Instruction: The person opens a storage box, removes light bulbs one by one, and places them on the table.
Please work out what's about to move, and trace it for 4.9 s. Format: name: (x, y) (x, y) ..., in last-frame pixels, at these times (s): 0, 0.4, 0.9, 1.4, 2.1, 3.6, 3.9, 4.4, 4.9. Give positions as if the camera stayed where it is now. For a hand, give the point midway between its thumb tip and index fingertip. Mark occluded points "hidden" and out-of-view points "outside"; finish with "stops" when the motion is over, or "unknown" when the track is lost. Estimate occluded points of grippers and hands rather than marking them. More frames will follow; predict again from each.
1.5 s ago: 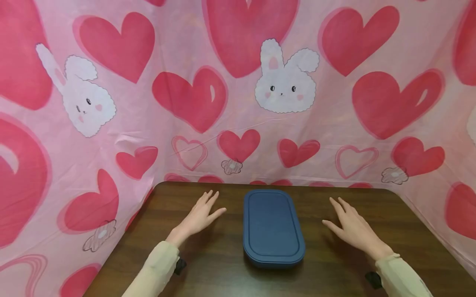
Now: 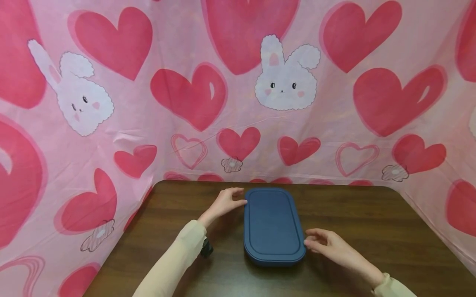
dark blue box lid: (274, 223) (273, 223) (273, 222) (273, 222) (273, 222) (256, 219) (248, 219) (232, 222) (216, 222)
left hand: (245, 197) (249, 195) (249, 195) (250, 194) (250, 194) (233, 190) (226, 190) (212, 191) (197, 192)
right hand: (307, 241) (305, 244) (303, 244) (303, 244) (303, 243) (286, 234) (277, 233) (260, 237) (243, 237)

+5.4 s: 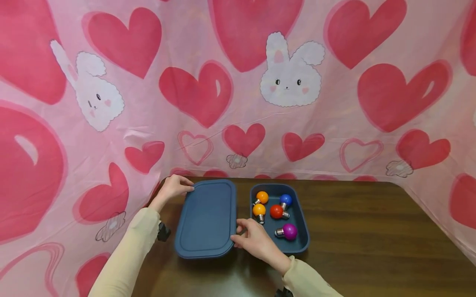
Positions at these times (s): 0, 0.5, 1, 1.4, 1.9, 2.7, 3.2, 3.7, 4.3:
dark blue box lid: (207, 217) (199, 222) (197, 225) stops
left hand: (192, 188) (185, 195) (184, 199) (183, 201) (183, 200) (183, 202) (183, 202) (186, 198) (210, 192)
right hand: (232, 233) (222, 237) (218, 241) (217, 241) (219, 240) (218, 240) (218, 240) (219, 237) (248, 227)

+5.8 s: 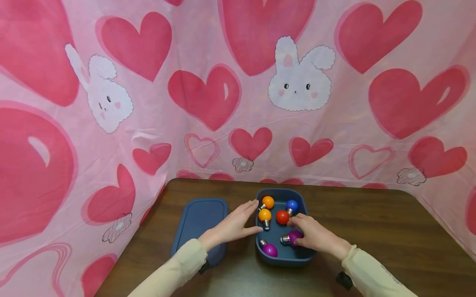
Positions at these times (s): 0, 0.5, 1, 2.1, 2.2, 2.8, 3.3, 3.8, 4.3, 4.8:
purple light bulb: (293, 238) (293, 237) (292, 237) (294, 231) (296, 229) (310, 219) (325, 217) (335, 218) (343, 219) (346, 222)
right hand: (290, 239) (291, 241) (292, 243) (292, 237) (293, 235) (309, 224) (324, 221) (335, 223) (343, 223) (348, 225)

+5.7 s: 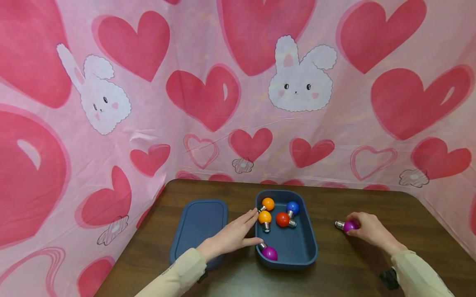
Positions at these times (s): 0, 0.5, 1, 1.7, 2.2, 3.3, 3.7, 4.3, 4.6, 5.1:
purple light bulb: (347, 227) (347, 228) (346, 228) (346, 230) (345, 230) (344, 233) stops
right hand: (350, 229) (350, 230) (352, 231) (353, 231) (353, 231) (352, 235) (352, 234) (353, 230) (347, 228) (321, 226)

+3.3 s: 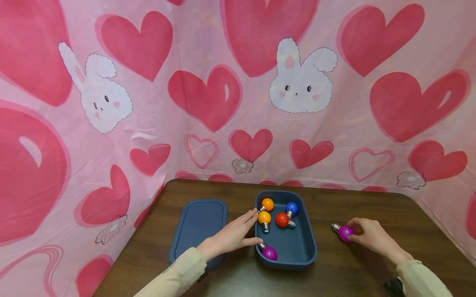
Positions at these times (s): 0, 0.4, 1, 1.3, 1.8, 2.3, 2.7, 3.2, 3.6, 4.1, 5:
right hand: (350, 235) (351, 235) (352, 230) (346, 228) (321, 226) (301, 221) (290, 219) (283, 217) (281, 219) (282, 223) (284, 230)

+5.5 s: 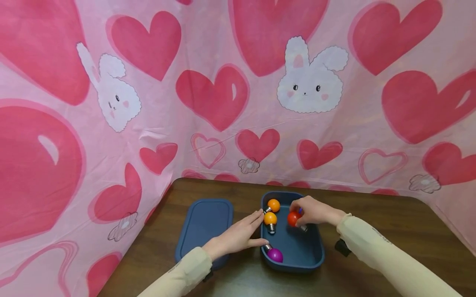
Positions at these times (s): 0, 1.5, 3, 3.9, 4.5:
red light bulb: (296, 221) (341, 213) (365, 230) stops
right hand: (293, 222) (342, 215) (368, 229) (368, 230) (371, 221)

